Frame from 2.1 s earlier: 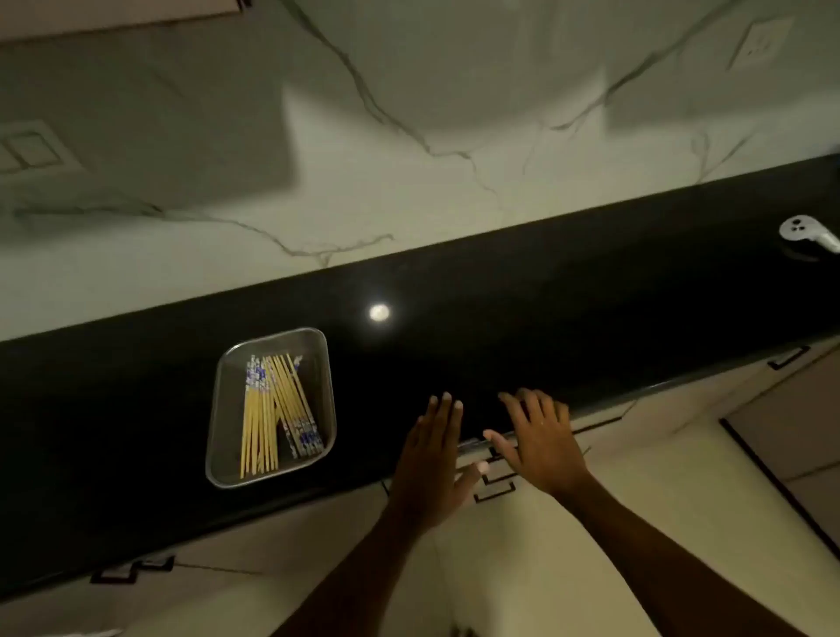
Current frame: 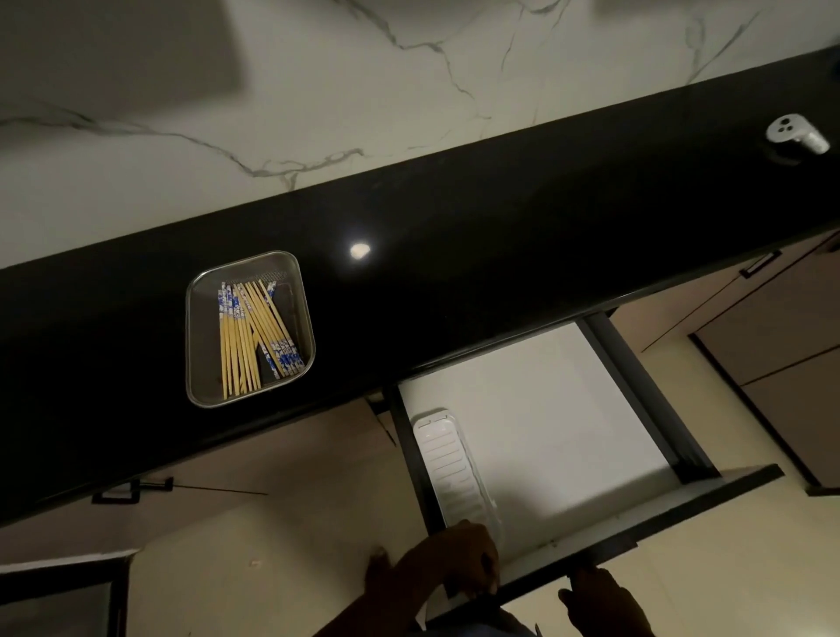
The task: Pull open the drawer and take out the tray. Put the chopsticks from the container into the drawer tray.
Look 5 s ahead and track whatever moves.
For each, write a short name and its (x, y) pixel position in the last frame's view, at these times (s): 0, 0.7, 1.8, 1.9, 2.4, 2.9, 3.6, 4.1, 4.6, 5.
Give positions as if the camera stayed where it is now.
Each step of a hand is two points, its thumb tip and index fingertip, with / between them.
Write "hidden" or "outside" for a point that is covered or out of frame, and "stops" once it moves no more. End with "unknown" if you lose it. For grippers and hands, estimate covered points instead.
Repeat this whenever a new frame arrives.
narrow clear plastic tray: (455, 479) (456, 493) (457, 502) (449, 500) (369, 495) stops
bunch of blue-patterned wooden chopsticks: (276, 331) (276, 331) (276, 331) (276, 331) (276, 331) (276, 331) (249, 336) (204, 372) (215, 366) (251, 362)

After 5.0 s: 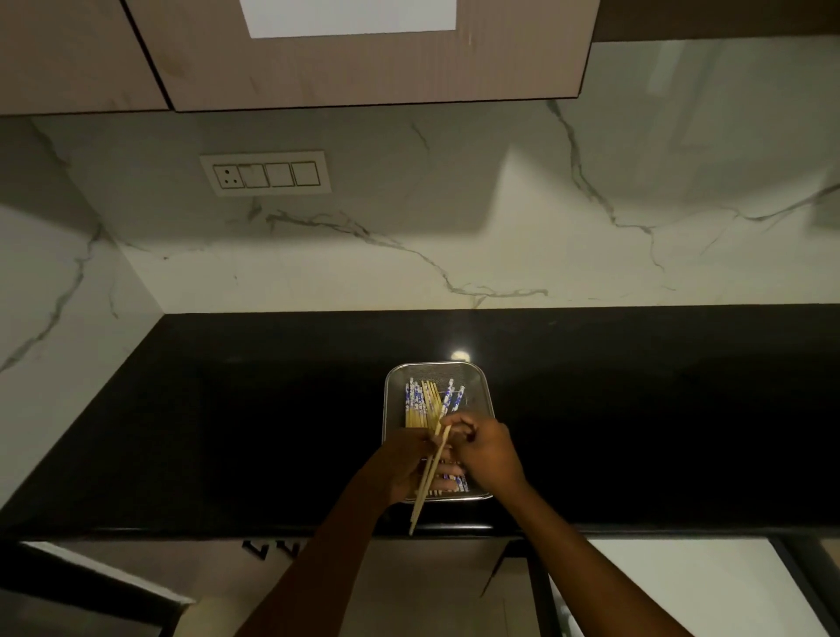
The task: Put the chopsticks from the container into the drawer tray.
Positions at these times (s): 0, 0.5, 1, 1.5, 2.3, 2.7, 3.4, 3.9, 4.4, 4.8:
bunch of blue-patterned wooden chopsticks: (432, 462) (424, 466) (400, 471) (433, 470) (419, 489) (399, 482) (472, 497) (522, 548) (568, 602) outside
left hand: (440, 446)/(453, 446) (431, 457)/(438, 462) (405, 462)/(413, 465) (436, 466)/(447, 463) (423, 474)/(431, 470) (402, 470)/(409, 467) (483, 487)/(489, 479) (533, 541)/(532, 527) (580, 591)/(577, 580) outside
right hand: (456, 434)/(441, 426) (450, 429)/(446, 420) (451, 449)/(453, 452) (462, 427)/(456, 427) (450, 448)/(450, 447) (460, 447)/(459, 454) (486, 464)/(492, 452) (525, 502)/(525, 437) (570, 545)/(561, 495) (604, 617)/(606, 622)

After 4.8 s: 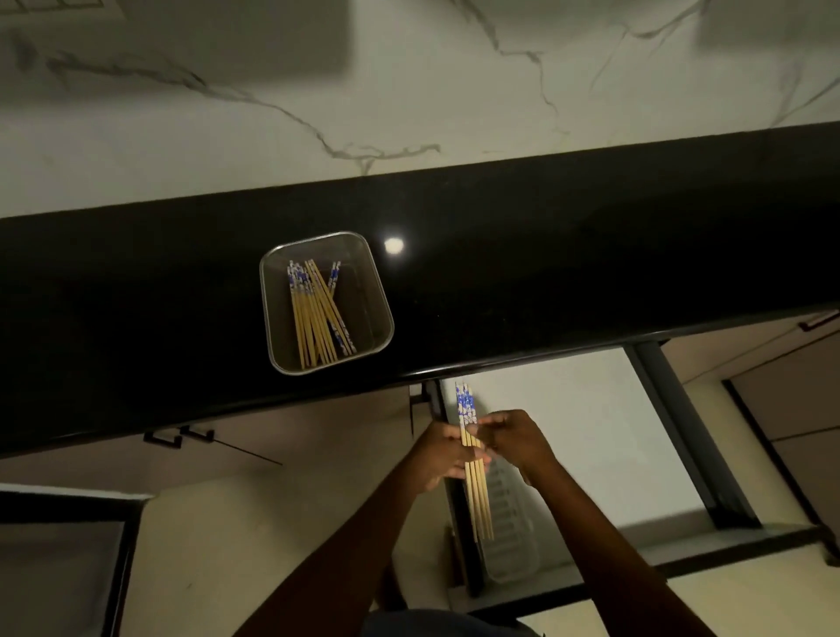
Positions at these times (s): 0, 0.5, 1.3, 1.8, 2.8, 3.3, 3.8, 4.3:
bunch of blue-patterned wooden chopsticks: (474, 460) (500, 487) (491, 495) (487, 502) (485, 507) (456, 488) hidden hidden
bunch of blue-patterned wooden chopsticks: (329, 310) (329, 310) (329, 310) (329, 310) (329, 310) (329, 310) (329, 310) (319, 269)
left hand: (485, 456)/(484, 445) (503, 490)/(498, 491) (479, 491)/(472, 482) (470, 487)/(471, 469) (473, 470)/(471, 466) (359, 337)/(364, 338) (280, 322)/(287, 328) (273, 316)/(284, 332)
right hand: (468, 428)/(472, 432) (497, 482)/(497, 485) (485, 485)/(483, 486) (488, 489)/(489, 494) (485, 480)/(489, 477) (397, 331)/(391, 332) (329, 324)/(331, 324) (324, 300)/(319, 301)

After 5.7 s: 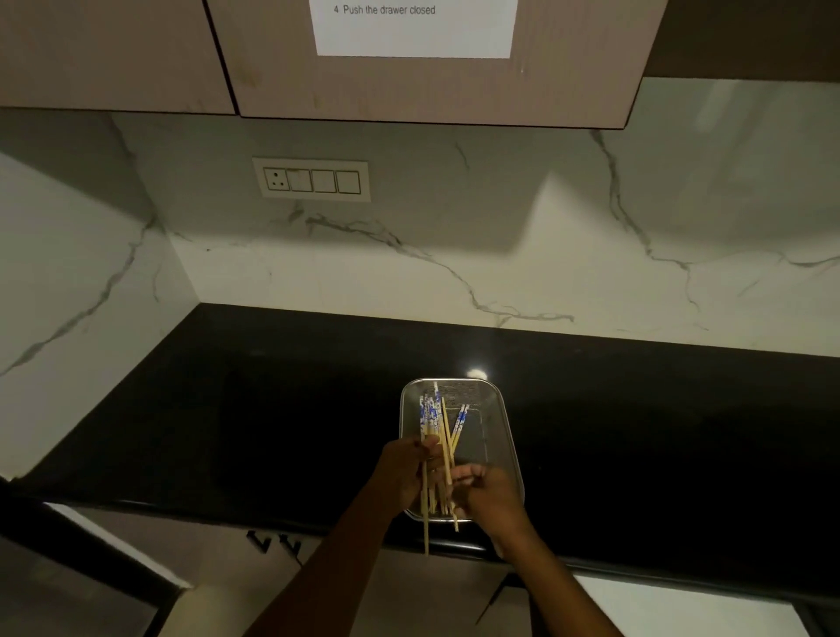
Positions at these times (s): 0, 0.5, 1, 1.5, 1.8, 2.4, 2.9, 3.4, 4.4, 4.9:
bunch of blue-patterned wooden chopsticks: (428, 473) (429, 477) (404, 486) (437, 496) (446, 503) (439, 519) (409, 524) (396, 508) (549, 608) outside
left hand: (433, 448)/(444, 450) (429, 445)/(440, 447) (410, 459)/(419, 456) (446, 470)/(460, 471) (457, 467)/(464, 474) (460, 493)/(465, 489) (426, 492)/(432, 498) (409, 477)/(415, 482) (550, 581)/(554, 571) outside
right hand: (453, 495)/(449, 487) (455, 475)/(452, 486) (449, 475)/(453, 479) (471, 459)/(460, 460) (469, 467)/(470, 458) (451, 474)/(460, 429) (449, 461)/(454, 472) (450, 461)/(454, 468) (539, 621)/outside outside

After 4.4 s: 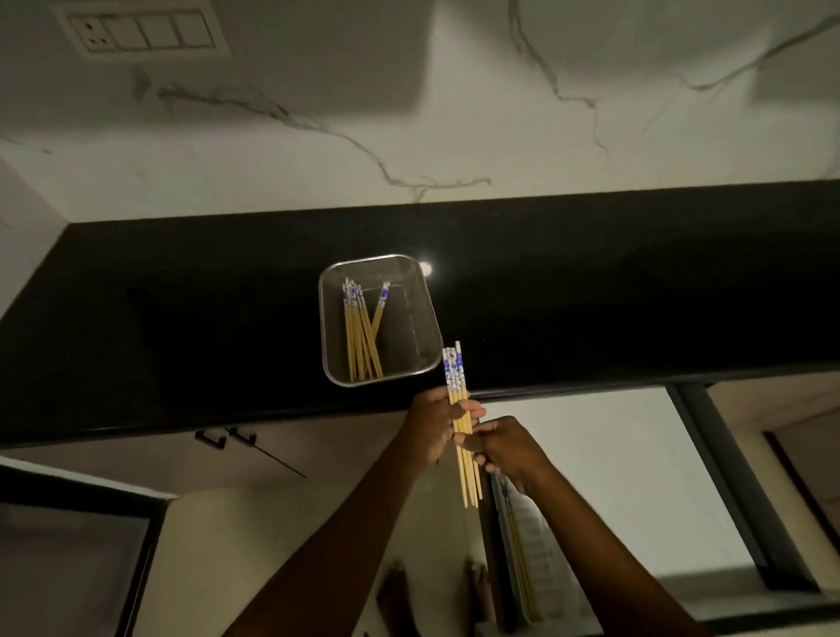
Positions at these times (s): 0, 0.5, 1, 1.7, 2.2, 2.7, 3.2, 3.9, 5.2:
bunch of blue-patterned wooden chopsticks: (462, 424) (539, 488) (539, 527) (527, 534) (525, 536) (525, 537) (532, 551) (505, 527) (505, 527)
bunch of blue-patterned wooden chopsticks: (367, 334) (367, 334) (367, 334) (367, 334) (367, 334) (367, 334) (367, 334) (367, 334) (334, 311)
left hand: (467, 407)/(471, 400) (537, 486)/(525, 474) (532, 529)/(533, 522) (521, 535)/(534, 513) (525, 535)/(524, 520) (516, 535)/(524, 513) (521, 495)/(529, 472) (404, 352)/(399, 323) (329, 320)/(335, 318)
right hand: (457, 437)/(463, 448) (537, 525)/(535, 534) (531, 545)/(535, 548) (527, 552)/(535, 547) (525, 546)/(533, 545) (523, 545)/(524, 537) (529, 506)/(529, 498) (430, 335)/(428, 324) (362, 338)/(363, 345)

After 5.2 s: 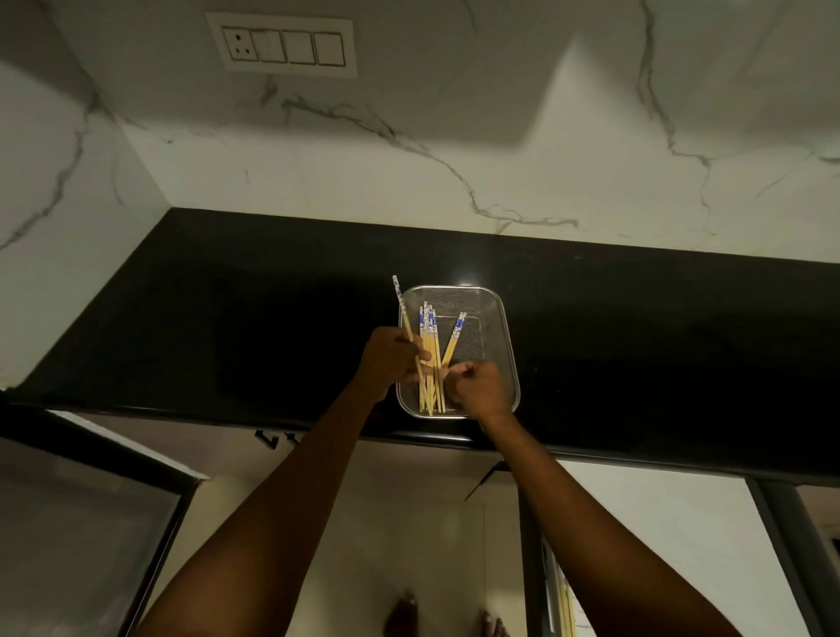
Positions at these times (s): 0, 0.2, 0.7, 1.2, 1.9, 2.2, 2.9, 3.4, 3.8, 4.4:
bunch of blue-patterned wooden chopsticks: (411, 335) (399, 356) (408, 359) (440, 364) (394, 369) (399, 369) (414, 373) (434, 366) (468, 390) (546, 472)
left hand: (415, 348)/(419, 346) (404, 353)/(411, 352) (414, 357)/(421, 354) (445, 360)/(453, 358) (393, 360)/(402, 363) (398, 362)/(407, 363) (417, 365)/(425, 368) (433, 369)/(442, 364) (475, 394)/(483, 390) (572, 480)/(571, 471)
right hand: (445, 372)/(444, 379) (435, 381)/(439, 382) (446, 388)/(445, 378) (453, 407)/(450, 399) (430, 368)/(434, 373) (432, 365)/(440, 373) (445, 379)/(448, 381) (449, 399)/(448, 406) (480, 427)/(483, 437) (557, 526)/(554, 525)

